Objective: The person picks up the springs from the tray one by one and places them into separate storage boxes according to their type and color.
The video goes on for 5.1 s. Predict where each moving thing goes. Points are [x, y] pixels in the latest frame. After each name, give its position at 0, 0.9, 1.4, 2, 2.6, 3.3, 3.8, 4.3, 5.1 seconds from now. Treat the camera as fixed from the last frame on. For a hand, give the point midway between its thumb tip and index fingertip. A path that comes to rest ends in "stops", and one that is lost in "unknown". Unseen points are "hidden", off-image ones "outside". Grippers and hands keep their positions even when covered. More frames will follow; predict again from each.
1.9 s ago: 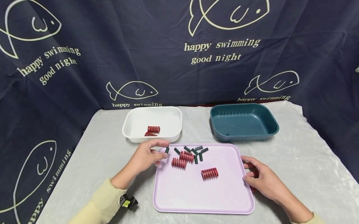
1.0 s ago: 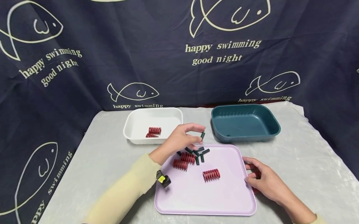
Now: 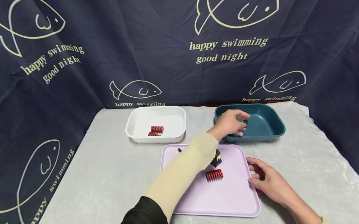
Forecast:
small dark green spring: [246, 123] [241, 129] [239, 133] stops
small dark green spring: [209, 151] [209, 151] [209, 151] [209, 151] [209, 151] [212, 151] [213, 153] [216, 147] [234, 130]
left hand: [252, 122] [244, 122] [244, 118] [229, 128] [221, 145] [217, 153] [216, 154] [219, 149] [237, 132]

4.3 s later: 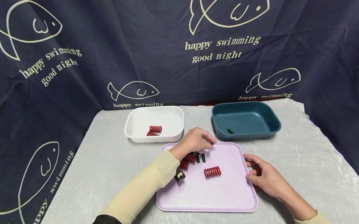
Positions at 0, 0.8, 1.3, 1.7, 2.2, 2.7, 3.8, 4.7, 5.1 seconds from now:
small dark green spring: [212, 144] [227, 127] [233, 120] [240, 123] [248, 127] [256, 131] stops
left hand: [217, 146] [233, 129] [240, 122] [244, 121] [244, 122] [246, 121] [228, 134] [210, 144] [210, 148]

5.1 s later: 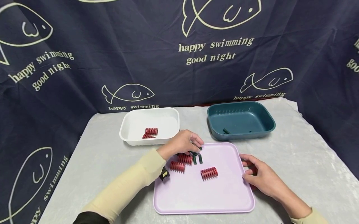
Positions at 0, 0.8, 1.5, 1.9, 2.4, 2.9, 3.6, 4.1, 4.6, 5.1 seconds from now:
small dark green spring: [199, 148] [203, 147] [212, 135] [220, 130] [226, 123] [231, 118] [240, 125] [247, 131] stops
left hand: [205, 150] [208, 150] [216, 137] [225, 132] [231, 125] [237, 120] [239, 122] [239, 120] [234, 121] [221, 135]

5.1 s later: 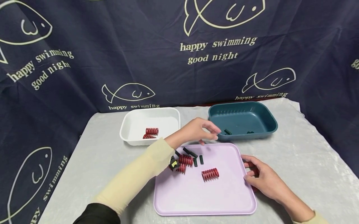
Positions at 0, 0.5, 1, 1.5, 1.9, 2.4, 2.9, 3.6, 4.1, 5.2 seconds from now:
small dark green spring: [187, 151] [187, 151] [187, 151] [186, 151] [185, 154] [188, 149] [197, 140] [212, 126] [223, 119] [236, 120]
left hand: [222, 136] [203, 144] [194, 149] [190, 152] [189, 154] [192, 150] [201, 140] [216, 127] [227, 121] [240, 120]

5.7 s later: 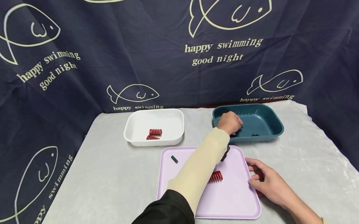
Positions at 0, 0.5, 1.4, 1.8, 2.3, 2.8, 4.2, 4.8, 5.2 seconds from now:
small dark green spring: [242, 127] [248, 135] stops
small dark green spring: [198, 157] [198, 157] [198, 157] [198, 157] [199, 159] [198, 158] [220, 135] [230, 126] [235, 123]
left hand: [245, 125] [250, 125] [214, 145] [205, 153] [203, 160] [201, 160] [223, 136] [236, 127] [241, 124]

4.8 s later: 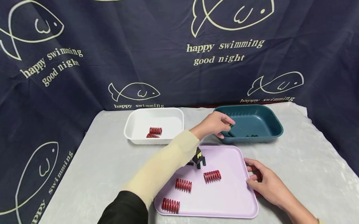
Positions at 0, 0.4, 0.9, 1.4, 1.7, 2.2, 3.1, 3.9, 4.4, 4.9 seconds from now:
small dark green spring: [230, 126] [236, 123] [240, 122] [237, 125] [234, 127] [230, 131] stops
left hand: [236, 127] [241, 124] [245, 122] [241, 122] [243, 120] [233, 126] [206, 149] [181, 154] [180, 157] [182, 160]

